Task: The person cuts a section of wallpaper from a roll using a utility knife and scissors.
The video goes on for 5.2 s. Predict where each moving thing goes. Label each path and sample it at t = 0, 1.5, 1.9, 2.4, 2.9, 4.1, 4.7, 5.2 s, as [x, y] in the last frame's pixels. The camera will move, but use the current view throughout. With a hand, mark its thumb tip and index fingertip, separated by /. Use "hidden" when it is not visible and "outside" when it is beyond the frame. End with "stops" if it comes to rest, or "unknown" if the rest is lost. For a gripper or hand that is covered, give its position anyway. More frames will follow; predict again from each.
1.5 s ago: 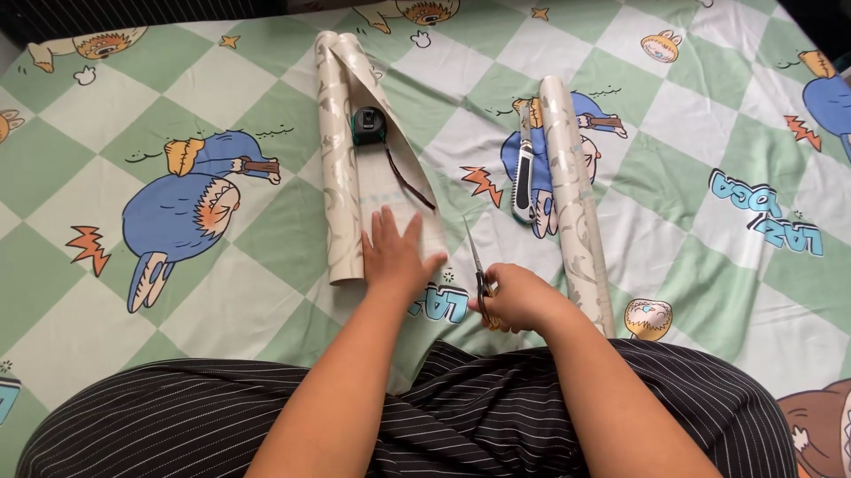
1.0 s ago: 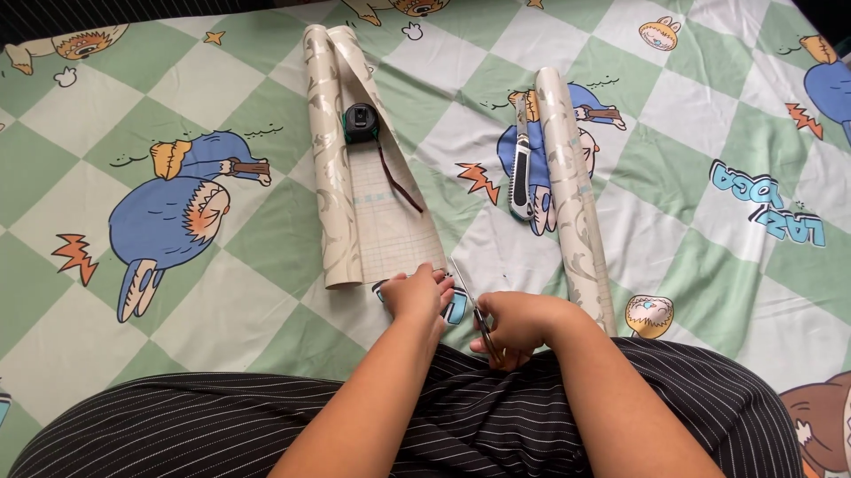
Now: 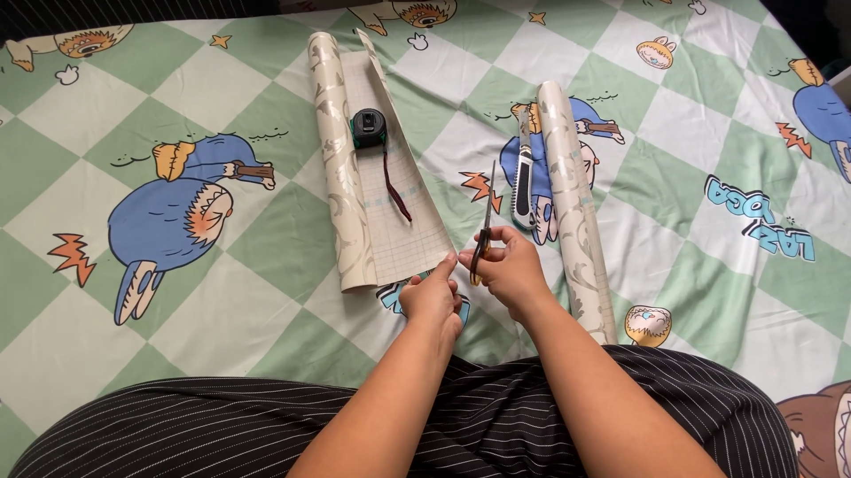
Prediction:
scissors with amber handles: [484, 234] [491, 231] [492, 290] [487, 301] [488, 299] stops
left hand: [454, 256]/[424, 274] [462, 253]/[456, 255] [464, 251]/[457, 253] [465, 254]/[460, 260] stops
right hand: [462, 256]/[477, 239] [470, 251]/[488, 236] [475, 306]/[485, 312] [474, 324]/[481, 328] [477, 320]/[483, 326] [479, 319]/[488, 327] stops

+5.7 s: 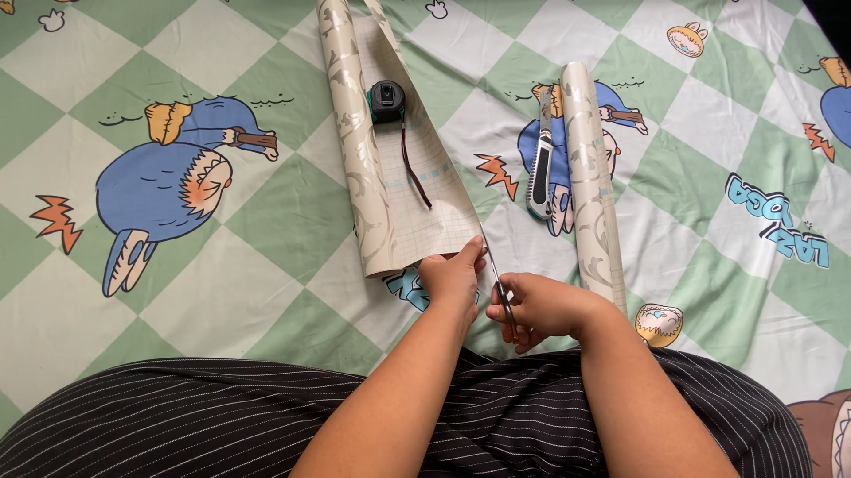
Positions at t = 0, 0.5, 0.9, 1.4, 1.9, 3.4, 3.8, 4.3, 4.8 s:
scissors with amber handles: [501, 287] [500, 285] [499, 286] [498, 284] [499, 284] [516, 268] [525, 265] [545, 267] [538, 259]
left hand: [477, 238]/[471, 246] [477, 238]/[470, 246] [477, 238]/[472, 246] [478, 238]/[474, 245] [478, 239]/[473, 245] [458, 226]/[453, 254] [480, 258]/[469, 223] [493, 244]/[484, 218] [483, 233]/[486, 229]
right hand: [486, 308]/[499, 312] [487, 309]/[499, 312] [485, 310]/[497, 313] [483, 307]/[496, 310] [480, 302]/[496, 307] [497, 289]/[519, 291] [504, 298]/[533, 286] [529, 286]/[544, 303] [533, 273]/[527, 296]

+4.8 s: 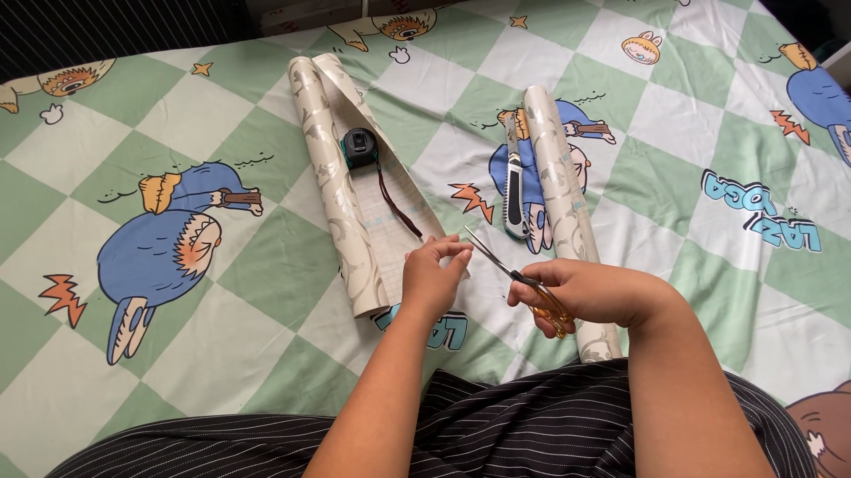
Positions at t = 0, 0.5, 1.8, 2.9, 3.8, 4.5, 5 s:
scissors with amber handles: [515, 275] [533, 263] hidden [520, 285] stops
partly unrolled wallpaper roll: [362, 191] [364, 191] [367, 191] [354, 229] [350, 223] stops
black and green tape measure: [359, 147] [359, 147] [359, 147] [385, 200] [383, 214] stops
left hand: [469, 254]/[472, 250] [428, 230]/[445, 223] [460, 288]/[462, 250] [390, 365]/[420, 290] [278, 342]/[364, 266] [327, 345]/[386, 283] [322, 374]/[344, 293]
right hand: [511, 288]/[512, 311] [523, 297]/[552, 300] [478, 268]/[484, 263] [453, 293]/[422, 273] [454, 255]/[452, 219] [444, 307]/[428, 263] [477, 286]/[470, 241]

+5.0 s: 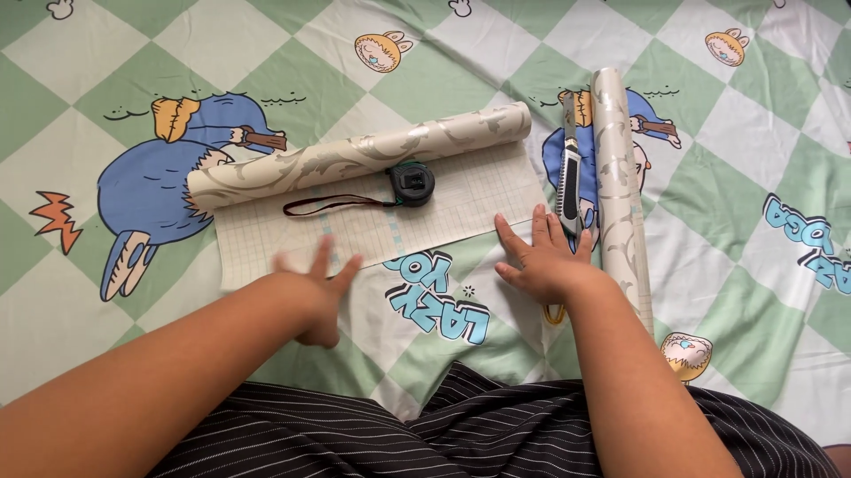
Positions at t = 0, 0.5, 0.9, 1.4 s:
left hand: [322, 340]/[354, 256] [283, 287]/[249, 281] [292, 293]/[235, 282] [283, 293]/[239, 282]
right hand: [498, 268]/[496, 219] [521, 247]/[516, 214] [440, 245]/[521, 214] [439, 248]/[528, 211]

